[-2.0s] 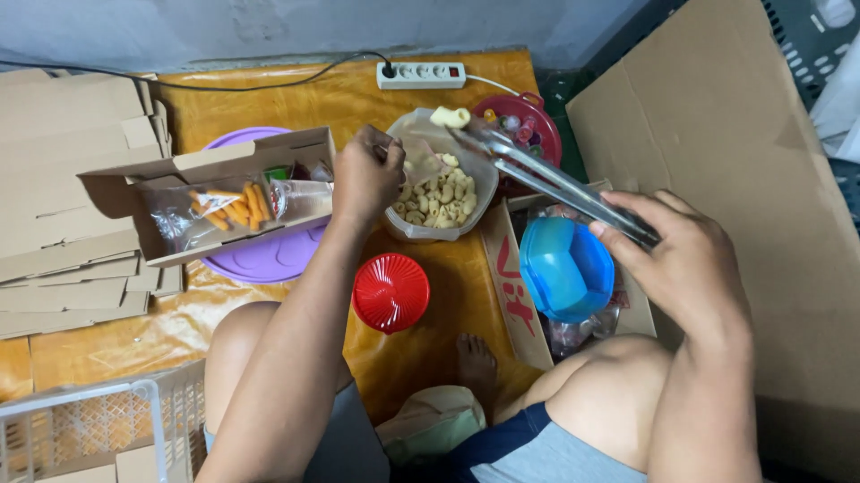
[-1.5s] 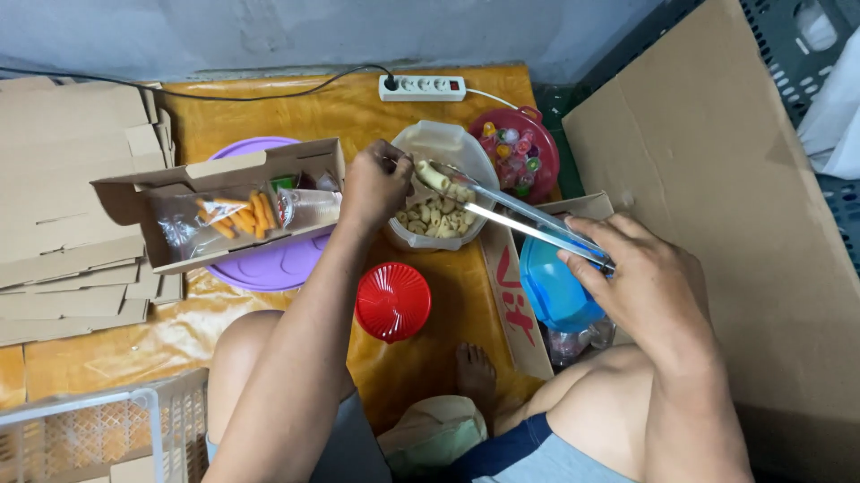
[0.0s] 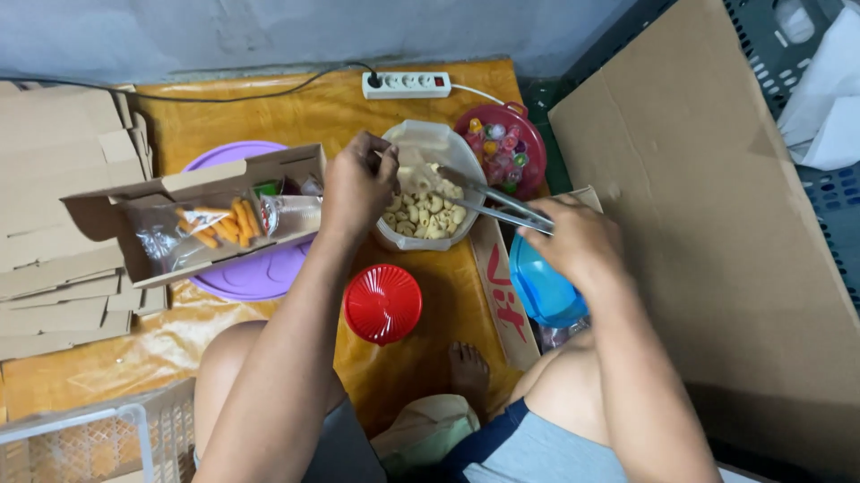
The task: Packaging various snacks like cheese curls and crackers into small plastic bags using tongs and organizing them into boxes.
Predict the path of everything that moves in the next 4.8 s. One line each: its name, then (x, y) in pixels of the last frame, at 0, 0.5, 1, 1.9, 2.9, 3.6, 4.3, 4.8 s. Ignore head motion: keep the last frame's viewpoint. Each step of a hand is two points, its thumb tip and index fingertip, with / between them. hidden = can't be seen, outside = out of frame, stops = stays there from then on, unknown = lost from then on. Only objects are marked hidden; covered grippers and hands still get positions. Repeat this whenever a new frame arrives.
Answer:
metal tongs: (494, 204) (460, 185) (455, 181) (512, 202) (449, 195) (442, 176) (542, 168) (505, 200)
clear zip bag of pale puffs: (417, 170) (406, 162) (404, 164) (411, 166) (406, 161) (404, 161) (401, 162) (403, 169)
left hand: (391, 154)/(392, 155) (380, 146)/(384, 150) (381, 149)/(383, 153) (389, 152)/(388, 161) (375, 141)/(380, 148) (373, 146)/(378, 152) stops
right hand: (528, 234)/(530, 212) (483, 209)/(490, 184) (478, 200)/(475, 185) (567, 250)/(571, 211) (484, 214)/(483, 188) (459, 183)/(450, 179) (612, 223)/(612, 180) (590, 262)/(576, 215)

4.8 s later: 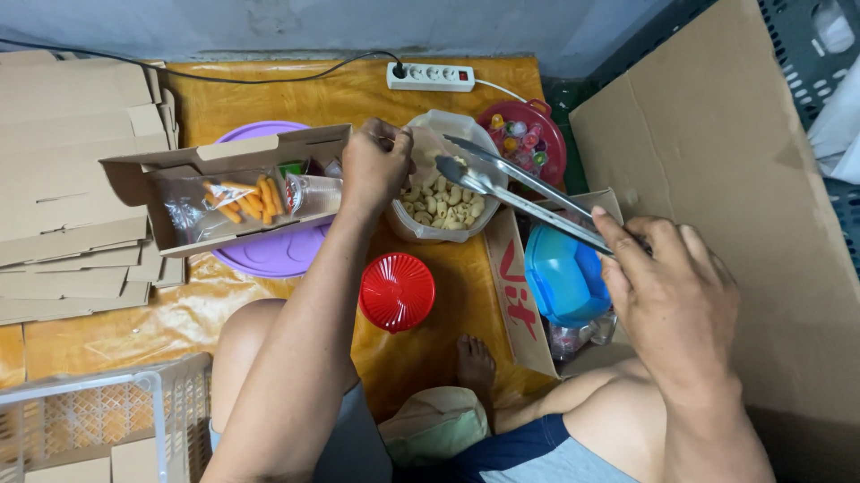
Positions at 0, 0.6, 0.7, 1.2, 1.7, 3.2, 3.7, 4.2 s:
metal tongs: (531, 196) (496, 68) (528, 54) outside outside (338, 13) (326, 27) (276, 57)
clear zip bag of pale puffs: (427, 161) (449, 179) (453, 181) (433, 194) (429, 182) (331, 203) (333, 216) (324, 214)
left hand: (406, 133)/(400, 144) (438, 137)/(436, 152) (437, 121)/(430, 152) (449, 218)/(424, 133) (388, 138)/(405, 124) (276, 198)/(278, 193) (272, 210)/(276, 199) (301, 231)/(286, 233)
right hand: (613, 261)/(602, 213) (490, 173)/(494, 167) (511, 156)/(512, 158) (500, 125)/(500, 133) (488, 99)/(490, 113) (382, 148)/(377, 150) (372, 175)/(371, 157) (352, 172)/(343, 156)

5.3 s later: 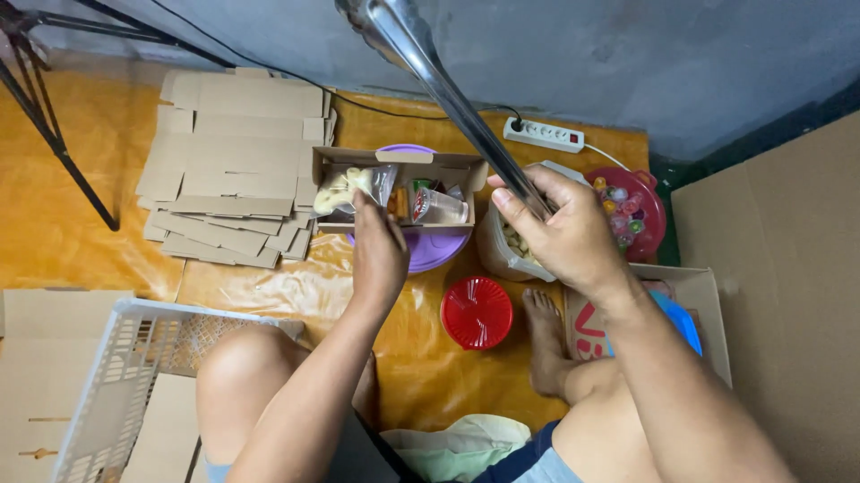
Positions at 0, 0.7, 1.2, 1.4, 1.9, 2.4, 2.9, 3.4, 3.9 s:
metal tongs: (454, 105) (516, 95) (743, 144) (811, 238) (729, 369) (780, 362) (656, 185) (601, 171) (583, 171)
clear zip bag of pale puffs: (353, 190) (349, 196) (337, 203) stops
blue hexagonal lid: (672, 322) (672, 322) (672, 322) (672, 322) (666, 359) (686, 346) (595, 234) (552, 219) (551, 220)
left hand: (390, 219)/(380, 206) (404, 216)/(381, 216) (407, 235)/(377, 221) (353, 242)/(350, 234) (261, 257)/(266, 250) (313, 277)/(317, 273) (340, 289)/(339, 284) (332, 290)/(329, 283) (335, 290)/(332, 283)
right hand: (498, 195)/(494, 189) (533, 182)/(529, 173) (698, 182)/(704, 199) (743, 292)/(757, 313) (661, 384)/(661, 404) (698, 389)/(711, 401) (623, 249)/(641, 250) (586, 227)/(598, 224) (583, 228)/(599, 230)

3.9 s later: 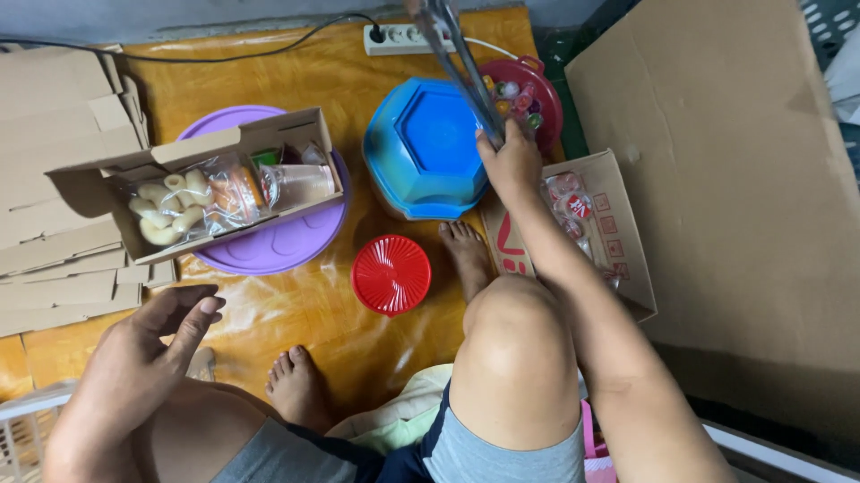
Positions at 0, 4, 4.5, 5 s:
metal tongs: (461, 67) (563, 294) stops
small clear zip bag: hidden (684, 328) (525, 291) (454, 267)
left hand: (208, 314)/(206, 303) (242, 290)/(247, 278) (476, 311)/(468, 202) (432, 251)/(425, 252)
right hand: (482, 134)/(500, 130) (713, 336)/(713, 321) (583, 270)/(560, 249) (492, 239)/(489, 221)

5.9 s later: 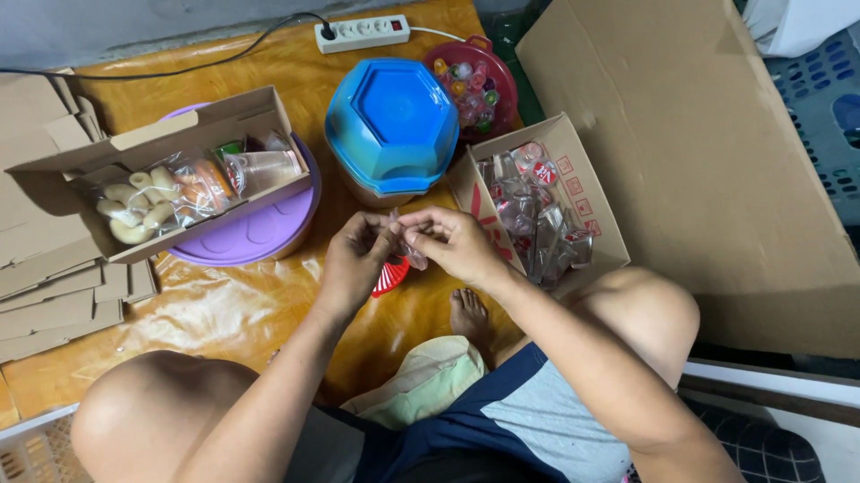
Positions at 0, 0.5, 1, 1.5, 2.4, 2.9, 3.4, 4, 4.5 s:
metal tongs: (532, 244) (532, 244) (532, 244) (532, 244) (532, 244) (532, 244) (532, 244) (554, 227) (583, 193)
small clear zip bag: (407, 244) (401, 229) (382, 234) (355, 230) (358, 216) (357, 213) (360, 224) (367, 218) (366, 210)
round red ribbed lid: (387, 272) (387, 272) (387, 272) (376, 258) (379, 255) (396, 219) (378, 210) hidden hidden
left hand: (394, 228)/(393, 227) (388, 248)/(388, 219) (378, 240)/(375, 230) (325, 219)/(328, 206) (328, 217)/(325, 213) (324, 213)/(323, 206) (327, 220)/(329, 209) (334, 223)/(340, 209) (327, 217)/(341, 206)
right hand: (412, 239)/(403, 220) (418, 226)/(413, 211) (387, 231)/(382, 222) (403, 256)/(415, 262) (374, 292)/(368, 284) (388, 252)/(397, 249) (398, 236)/(394, 216) (532, 246)/(551, 253) (585, 218)/(600, 220)

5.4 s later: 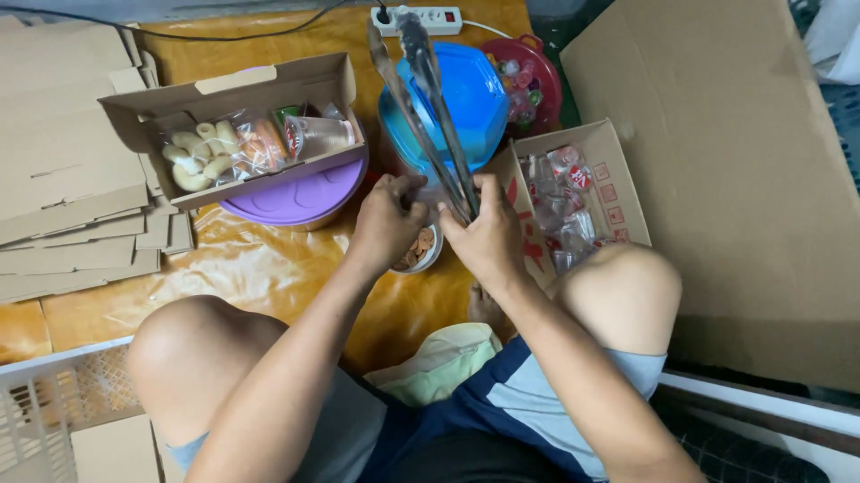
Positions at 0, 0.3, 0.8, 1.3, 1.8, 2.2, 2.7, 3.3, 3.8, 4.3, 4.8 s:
metal tongs: (430, 121) (407, 109) (436, 106) (505, 225) (438, 251) (431, 242) (427, 242) (493, 260) (481, 262) (476, 252) (483, 269)
small clear zip bag: (430, 197) (424, 187) (426, 185) (391, 187) (405, 189) (404, 188) (405, 191) (405, 195) (415, 206) (414, 208) (410, 201)
left hand: (419, 207)/(424, 186) (419, 198)/(421, 192) (419, 211)/(408, 199) (367, 191)/(358, 192) (378, 193)/(371, 187) (379, 191)/(371, 187) (381, 192)/(373, 189) (380, 198)/(371, 190) (383, 194)/(379, 193) (393, 209)/(384, 197) (392, 194)/(378, 185)
right hand: (442, 212)/(470, 188) (436, 201)/(454, 181) (456, 207)/(468, 181) (551, 278)/(535, 295) (465, 292)/(474, 284) (455, 280)/(465, 273) (451, 281)/(459, 276) (539, 322)/(540, 290) (549, 313)/(546, 268) (549, 305)/(546, 255) (546, 313)/(544, 279)

